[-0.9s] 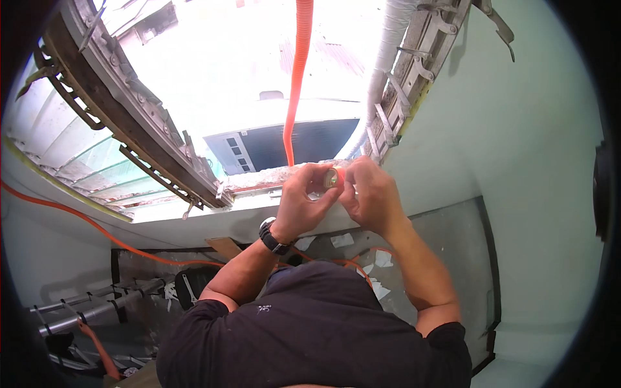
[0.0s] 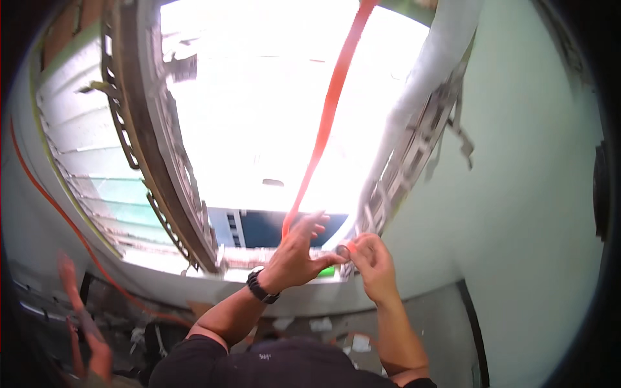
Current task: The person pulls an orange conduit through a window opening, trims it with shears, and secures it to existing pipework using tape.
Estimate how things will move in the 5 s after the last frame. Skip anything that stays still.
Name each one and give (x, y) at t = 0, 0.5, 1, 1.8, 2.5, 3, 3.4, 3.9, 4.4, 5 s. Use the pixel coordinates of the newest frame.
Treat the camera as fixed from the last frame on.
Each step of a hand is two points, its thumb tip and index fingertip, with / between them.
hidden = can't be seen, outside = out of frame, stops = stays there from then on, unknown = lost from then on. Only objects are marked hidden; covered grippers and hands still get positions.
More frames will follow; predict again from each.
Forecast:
roll of orange tape: (346, 251) (420, 28) outside outside outside outside outside hidden hidden outside
orange corrugated conduit: (328, 114) (324, 138) (316, 121) (296, 138) (267, 218) (263, 201) (287, 111) (262, 154) (260, 164) (266, 127)
left hand: (340, 247)/(328, 217) outside outside outside outside outside outside outside outside outside
right hand: (355, 246)/(359, 243) (424, 22)/(426, 19) outside outside outside outside outside outside outside outside

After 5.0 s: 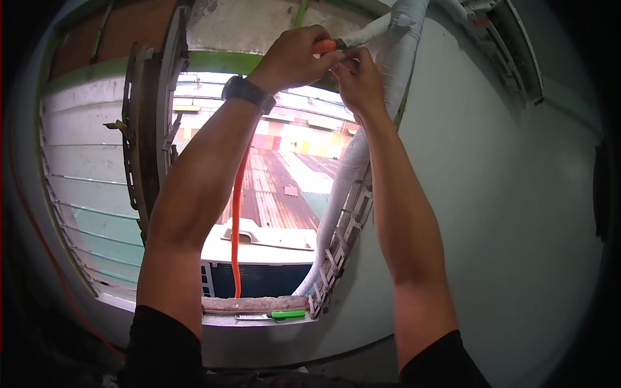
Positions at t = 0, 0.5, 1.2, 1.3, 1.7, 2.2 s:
orange corrugated conduit: (239, 184) (221, 232) (229, 213) (228, 218) (233, 228) (240, 180)
left hand: (329, 47)/(323, 40) (328, 49)/(319, 45) (334, 49)/(321, 40) (332, 52)/(322, 44) (325, 47)/(316, 37) (340, 48)/(335, 49)
right hand: (329, 59)/(335, 59) (321, 37)/(324, 28) (332, 55)/(336, 48) (338, 42)/(344, 33) (307, 27)/(315, 20) (334, 69)/(340, 62)

